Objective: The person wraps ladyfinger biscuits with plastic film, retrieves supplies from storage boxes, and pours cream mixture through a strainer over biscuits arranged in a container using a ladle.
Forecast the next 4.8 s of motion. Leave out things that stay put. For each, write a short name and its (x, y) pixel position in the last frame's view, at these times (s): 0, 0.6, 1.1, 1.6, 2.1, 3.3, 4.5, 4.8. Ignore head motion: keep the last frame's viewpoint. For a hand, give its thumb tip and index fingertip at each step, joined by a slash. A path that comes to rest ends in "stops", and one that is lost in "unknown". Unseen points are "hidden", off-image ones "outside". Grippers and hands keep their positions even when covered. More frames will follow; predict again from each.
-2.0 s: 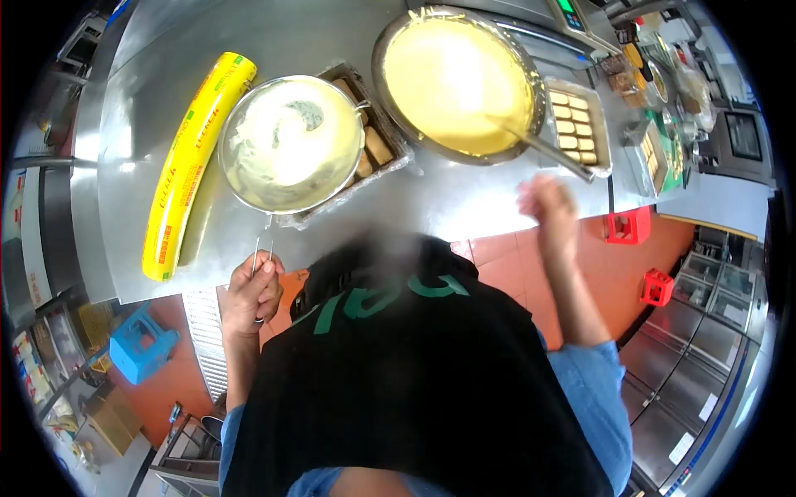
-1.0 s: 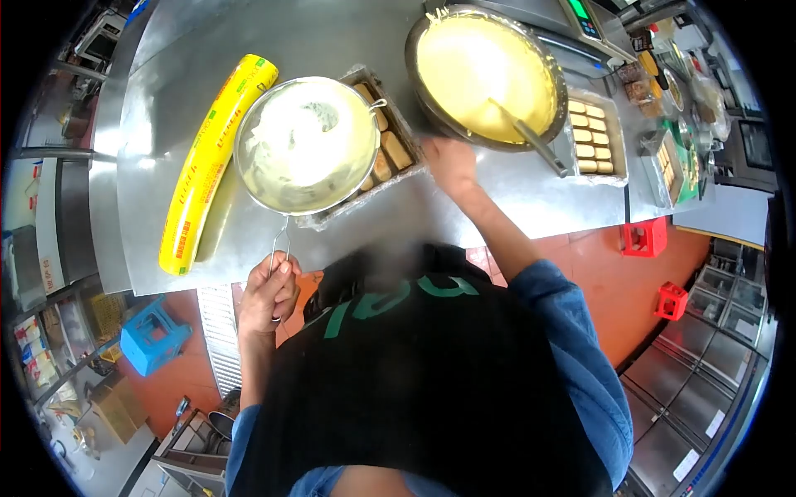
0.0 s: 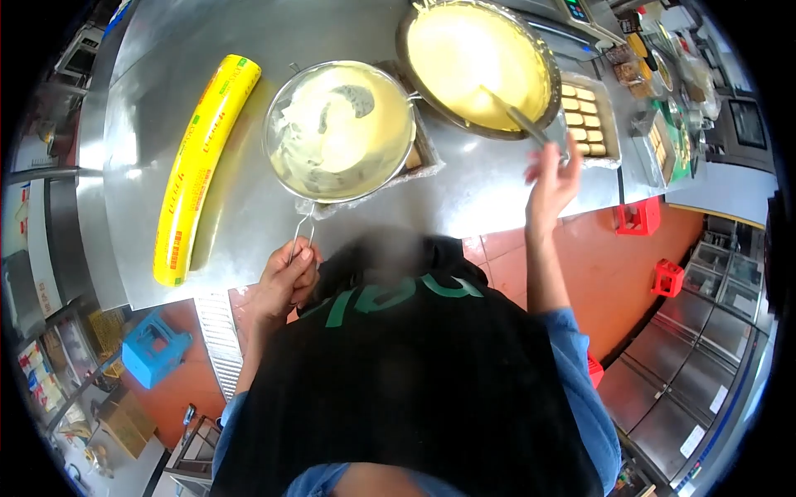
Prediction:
round metal mesh strainer: (340, 132) (346, 140) (347, 139) (345, 146) (325, 149) (311, 158) (274, 163) (285, 131)
long-handled metal ladle: (510, 111) (548, 96) (550, 97) (569, 86) (402, 171) (402, 181) (324, 218) (336, 191)
left hand: (310, 248)/(316, 262) (324, 251)/(329, 265) (324, 246)/(329, 262) (322, 245)/(327, 258) (310, 248)/(315, 259) (309, 239)/(316, 252) (285, 236)/(293, 245) (268, 205)/(272, 219)
right hand: (542, 139)/(547, 133) (570, 89)/(552, 88) (585, 89)/(565, 90) (636, 94)/(608, 86) (436, 230)/(412, 219) (427, 245)/(415, 235) (331, 265)/(332, 252) (330, 238)/(319, 227)

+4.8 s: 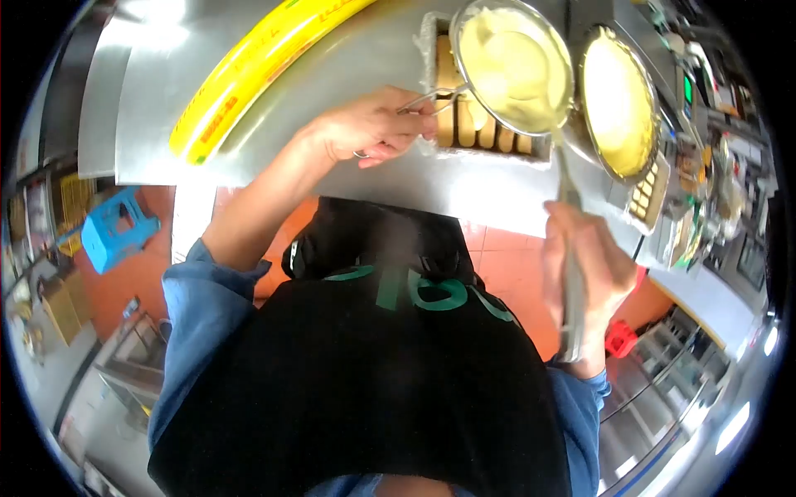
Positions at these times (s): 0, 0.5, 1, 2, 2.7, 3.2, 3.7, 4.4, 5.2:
round metal mesh strainer: (512, 67) (519, 52) (528, 68) (528, 86) (431, 70) (435, 74) (442, 83) (418, 32) (375, 99)
long-handled metal ladle: (562, 168) (553, 126) (532, 137) (471, 142) (457, 167) (445, 192) (444, 199) (422, 136) (397, 220)
film-lined tin of ladyfingers: (473, 109) (473, 109) (473, 109) (467, 133) (387, 82) stops
left hand: (438, 122)/(424, 138) (415, 74)/(396, 87) (410, 84)/(392, 93) (384, 102)/(368, 110) (351, 153)/(353, 167) (383, 164)/(377, 178) (387, 169)/(382, 183) (378, 116)/(379, 133) (315, 188)/(313, 199)
right hand: (558, 213)/(557, 198) (495, 197)/(507, 166) (480, 191)/(509, 177) (458, 155)/(453, 162) (447, 216)/(472, 198) (447, 280)/(461, 255) (447, 278)/(455, 257) (420, 189)/(432, 171) (398, 304)/(391, 284)

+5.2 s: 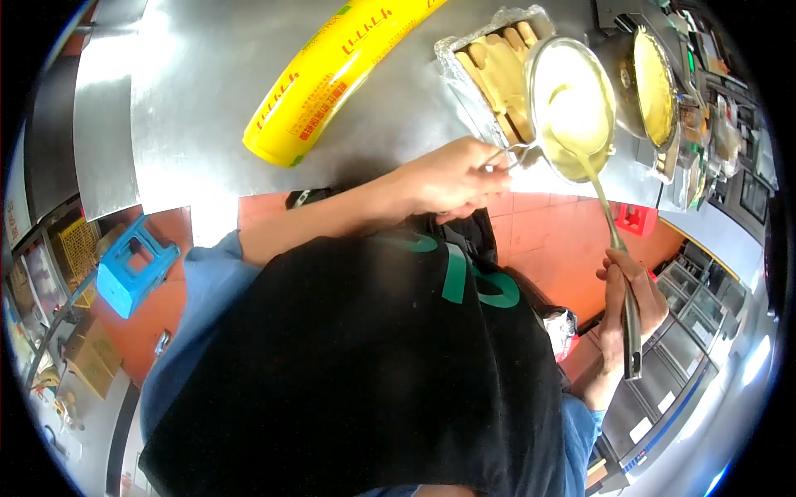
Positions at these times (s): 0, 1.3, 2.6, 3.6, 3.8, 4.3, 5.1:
round metal mesh strainer: (571, 109) (580, 146) (573, 170) (555, 182) (560, 175) (551, 176) (581, 160)
long-handled metal ladle: (606, 209) (631, 225) (625, 236) (620, 227) (619, 218) (610, 205) (636, 187)
left hand: (514, 182)/(502, 192) (551, 221)/(541, 230) (563, 242)/(554, 251) (564, 233)/(558, 239) (566, 225)/(558, 233) (553, 230)/(545, 235) (551, 231)/(541, 236)
right hand: (614, 268)/(614, 255) (639, 261)/(636, 258) (638, 273)/(636, 268) (630, 243)/(625, 233) (630, 239)/(626, 227) (624, 236)/(621, 219) (678, 211)/(662, 197)

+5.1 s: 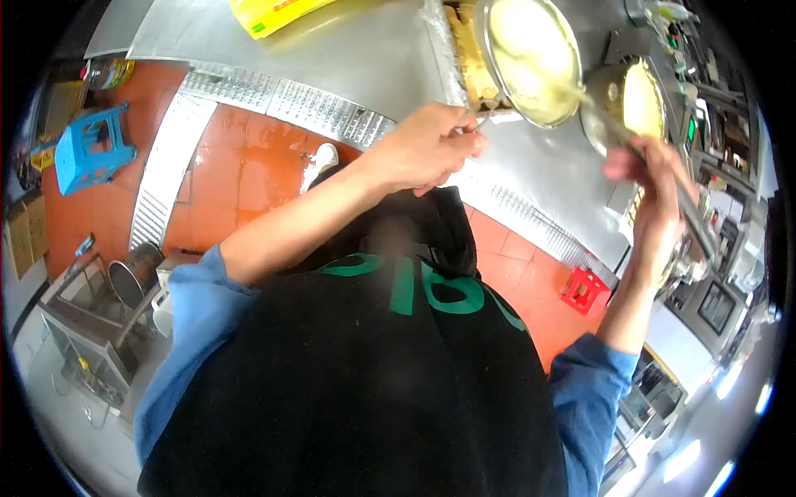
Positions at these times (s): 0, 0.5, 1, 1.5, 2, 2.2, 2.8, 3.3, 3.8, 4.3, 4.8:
round metal mesh strainer: (530, 57) (527, 56) (542, 68) (531, 54) (527, 41) (544, 74) (562, 91) (559, 51) (691, 133) (691, 157) (673, 158)
long-handled metal ladle: (602, 114) (617, 143) (612, 112) (592, 147) (618, 143) (679, 179) (661, 195) (636, 152) (708, 206) (685, 209) (666, 193)
left hand: (484, 140)/(471, 153) (472, 134)/(461, 146) (475, 142)/(467, 156) (470, 120)/(461, 138) (464, 103)/(453, 121) (472, 95)/(454, 110) (490, 112)/(472, 123) (472, 105)/(458, 121) (634, 145)/(619, 155) (656, 170)/(644, 175) (640, 180)/(635, 188)
right hand: (657, 147)/(636, 136) (662, 169)/(638, 157) (654, 148)/(630, 136) (645, 172)/(621, 161) (644, 163)/(624, 150) (662, 154)/(638, 137) (662, 172)/(635, 157) (637, 161)/(627, 147) (710, 249)/(704, 225) (680, 225)/(679, 215) (653, 223)/(668, 213)

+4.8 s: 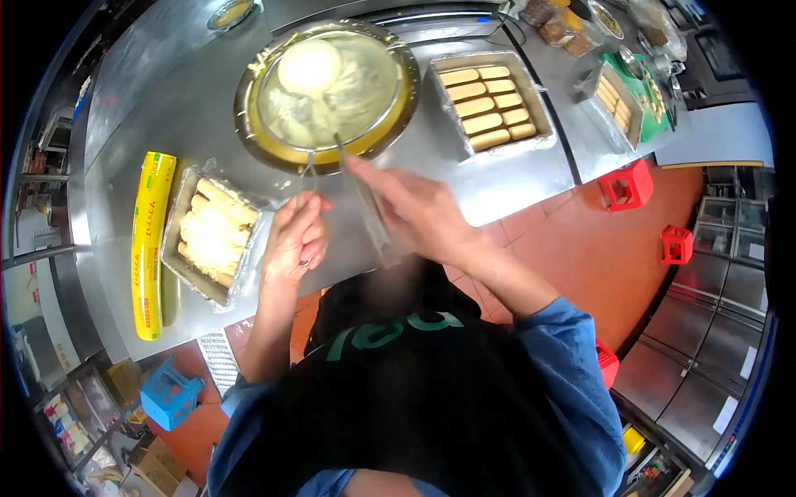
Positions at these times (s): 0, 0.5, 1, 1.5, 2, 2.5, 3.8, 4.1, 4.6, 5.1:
round metal mesh strainer: (328, 92) (317, 78) (310, 89) (289, 103) (238, 112) (253, 150) (475, 100) (472, 97) (474, 88) (477, 96)
long-handled metal ladle: (343, 154) (330, 145) (342, 149) (365, 121) (407, 98) (379, 63) (411, 53) (448, 37) (561, 99) (550, 113)
film-lined tin of ladyfingers: (490, 106) (467, 106) (450, 107) (449, 136) stops
left hand: (311, 197)/(324, 207) (305, 201)/(321, 211) (320, 205)/(333, 215) (337, 197)/(349, 207) (280, 201)/(295, 209) (273, 285)/(290, 296) (478, 180)/(482, 194) (472, 176)/(474, 189) (466, 173)/(467, 186) (466, 175)/(466, 189)
right hand: (403, 188)/(378, 165) (525, 108)/(520, 101) (507, 119)/(511, 106) (412, 133)/(400, 116) (429, 130)/(415, 118) (392, 72)/(383, 66) (422, 31)/(411, 37) (476, 4)/(454, 17) (589, 134)/(579, 122) (566, 133)/(561, 128)

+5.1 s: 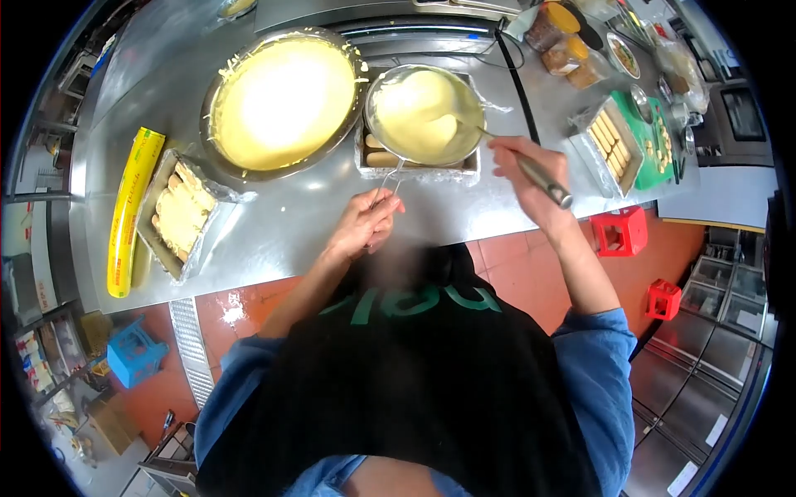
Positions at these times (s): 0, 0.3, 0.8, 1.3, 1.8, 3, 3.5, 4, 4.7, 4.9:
round metal mesh strainer: (424, 116) (422, 116) (423, 114) (395, 124) (375, 146) (392, 101) (393, 151) (393, 161) (408, 158) (404, 164)
long-handled metal ladle: (491, 139) (489, 130) (480, 136) (479, 158) (467, 154) (468, 111) (487, 159) (478, 158) (488, 152) (504, 161)
left hand: (396, 198)/(397, 211) (390, 201)/(391, 214) (392, 196)/(393, 209) (383, 201)/(386, 215) (385, 211)/(391, 221) (417, 159)/(423, 171) (414, 226)/(420, 239) (414, 232)/(420, 244) (432, 222)/(440, 232) (433, 231)/(441, 240)
right hand: (508, 164)/(502, 158) (517, 139)/(505, 140) (517, 136)/(502, 136) (522, 146)/(512, 148) (511, 137)/(507, 141) (498, 99)/(497, 102) (531, 149)/(524, 154) (521, 148)/(513, 152) (532, 141)/(526, 143) (554, 140)/(544, 143)

